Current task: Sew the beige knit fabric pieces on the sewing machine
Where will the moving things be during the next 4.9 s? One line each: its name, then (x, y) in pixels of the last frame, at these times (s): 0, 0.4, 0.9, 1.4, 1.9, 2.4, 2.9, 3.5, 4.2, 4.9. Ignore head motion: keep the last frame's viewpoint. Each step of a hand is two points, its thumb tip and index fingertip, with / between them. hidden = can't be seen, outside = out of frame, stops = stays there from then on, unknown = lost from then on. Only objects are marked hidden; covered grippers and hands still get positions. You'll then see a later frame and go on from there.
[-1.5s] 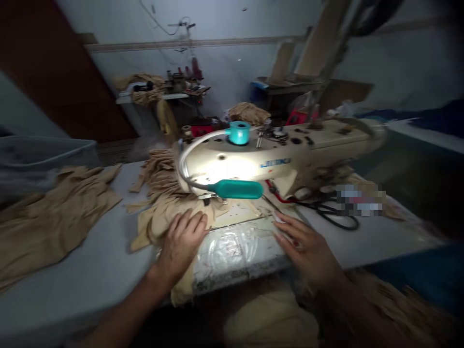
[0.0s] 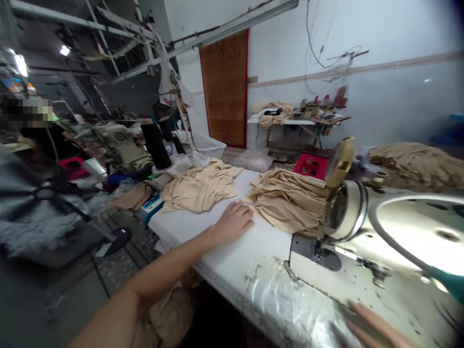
beige knit garment piece: (209, 189) (205, 189) (205, 190) (234, 234) (269, 268) (276, 277) (285, 315) (314, 330) (320, 316) (316, 298)
left hand: (257, 228)/(256, 220) (213, 187)/(216, 185) (209, 184)/(208, 187) (273, 290)/(271, 286) (273, 242)/(285, 231) (257, 227)/(267, 227) (269, 252)/(263, 252) (267, 254)/(251, 251) (282, 242)/(268, 244) (287, 233)/(281, 230)

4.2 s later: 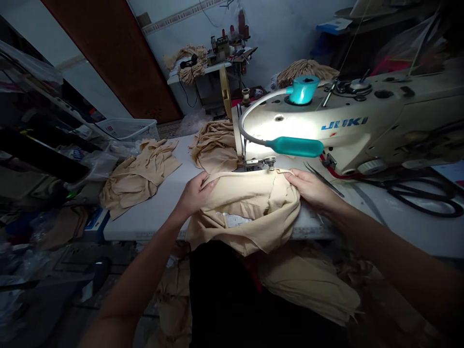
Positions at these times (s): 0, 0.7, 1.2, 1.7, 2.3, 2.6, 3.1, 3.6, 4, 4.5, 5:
beige knit garment piece: (245, 208) (251, 204) (249, 199) (246, 200) (238, 197) (237, 198) (232, 199) (230, 199) (231, 199) (231, 197) (235, 199)
left hand: (215, 180)/(207, 187) (224, 173)/(221, 173) (238, 197)/(238, 197) (233, 202)/(235, 201) (214, 197)/(214, 197) (206, 192)/(206, 193) (216, 166)/(220, 159) (214, 167)/(212, 172) (222, 171)/(211, 171) (214, 154)/(212, 151) (220, 199)/(224, 190)
right hand: (281, 173)/(278, 180) (271, 166)/(275, 169) (264, 194)/(266, 197) (262, 205)/(258, 195) (259, 208)/(263, 202) (258, 203)/(269, 199) (250, 207)/(249, 191) stops

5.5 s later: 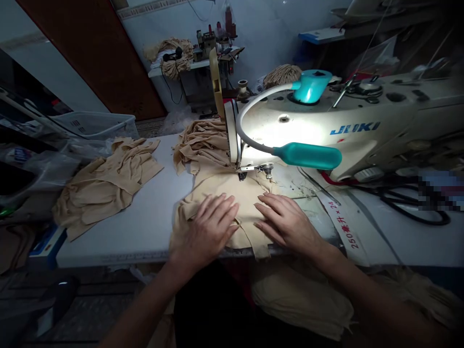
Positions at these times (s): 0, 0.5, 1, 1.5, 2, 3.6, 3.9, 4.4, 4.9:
beige knit garment piece: (232, 208) (224, 205) (223, 199) stops
black scissors: (406, 203) (406, 203) (406, 203) (406, 203) (406, 203) outside (377, 333) (357, 312) (350, 307)
small bundle of beige fabric pieces: (301, 298) (301, 298) (298, 286) (288, 283) (285, 285) (302, 300) stops
left hand: (233, 224)/(240, 207) (236, 236)/(250, 220) (335, 332)/(342, 332) (344, 314)/(337, 316) (332, 325)/(327, 318) (335, 292)/(325, 289) (338, 295)/(331, 288) stops
right hand: (260, 222)/(255, 207) (328, 267)/(315, 257) (361, 327)/(349, 320) (385, 318)/(370, 308) (356, 322)/(343, 320) outside outside/(388, 346) (361, 336)/(368, 319) (348, 320)/(364, 323)

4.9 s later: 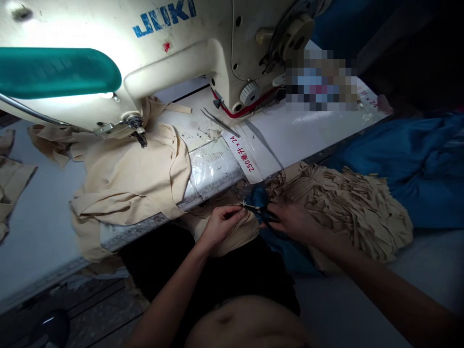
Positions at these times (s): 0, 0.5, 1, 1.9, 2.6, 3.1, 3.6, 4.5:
black scissors: (264, 213) (281, 214) (276, 215) (283, 226) (273, 211) (289, 221) (275, 217) (291, 227)
left hand: (246, 212)/(247, 209) (240, 209)/(238, 207) (251, 222)/(254, 218) (256, 207)/(255, 205) (259, 209)/(259, 206) (255, 208)/(259, 200) (257, 211)/(261, 203) (261, 210)/(260, 209)
right hand: (262, 222)/(272, 218) (274, 226)/(283, 223) (261, 217)/(269, 217) (274, 227)/(283, 230) (271, 218)/(278, 215) (276, 221)/(286, 226) (265, 215)/(267, 217) (278, 222)/(287, 228)

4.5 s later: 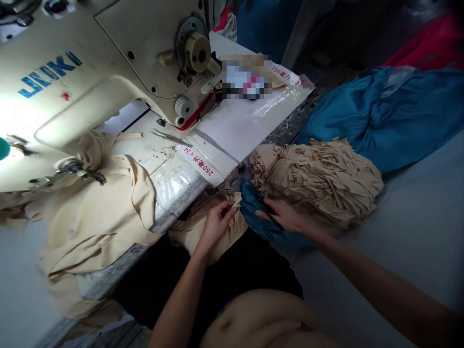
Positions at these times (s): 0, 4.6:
black scissors: (270, 214) (220, 121)
small bundle of beige fabric pieces: (218, 227) (196, 238)
right hand: (256, 213)/(267, 215) (124, 202)/(146, 202)

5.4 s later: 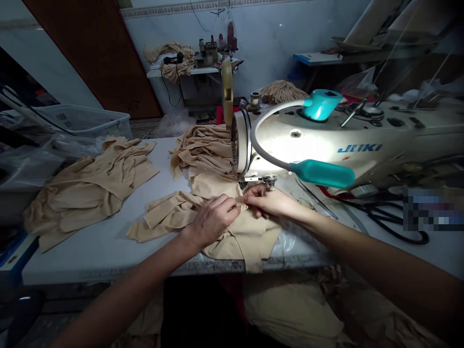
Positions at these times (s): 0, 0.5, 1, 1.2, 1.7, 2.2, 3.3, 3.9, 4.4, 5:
beige knit garment piece: (243, 232) (248, 230) (246, 228) (244, 226) (237, 224) (241, 223) (236, 214) (261, 219) (262, 217) (251, 219)
beige knit fabric piece: (178, 215) (176, 211) (177, 214) (177, 214) (174, 214) (174, 212) (174, 199) (179, 201) (183, 200) (177, 203)
left hand: (234, 210)/(236, 212) (235, 210)/(239, 208) (233, 210)/(240, 213) (233, 211)/(240, 213) (229, 218)/(241, 213) (236, 215)/(245, 208) (231, 189)/(236, 184) (233, 204)/(243, 196) stops
right hand: (237, 199)/(248, 205) (242, 195)/(245, 195) (245, 198)/(246, 195) (243, 196)/(246, 193) (245, 218)/(241, 207) (243, 231)/(242, 209) (243, 214)/(241, 197) (278, 224)/(274, 210) (377, 214)/(387, 190) (303, 224)/(298, 203)

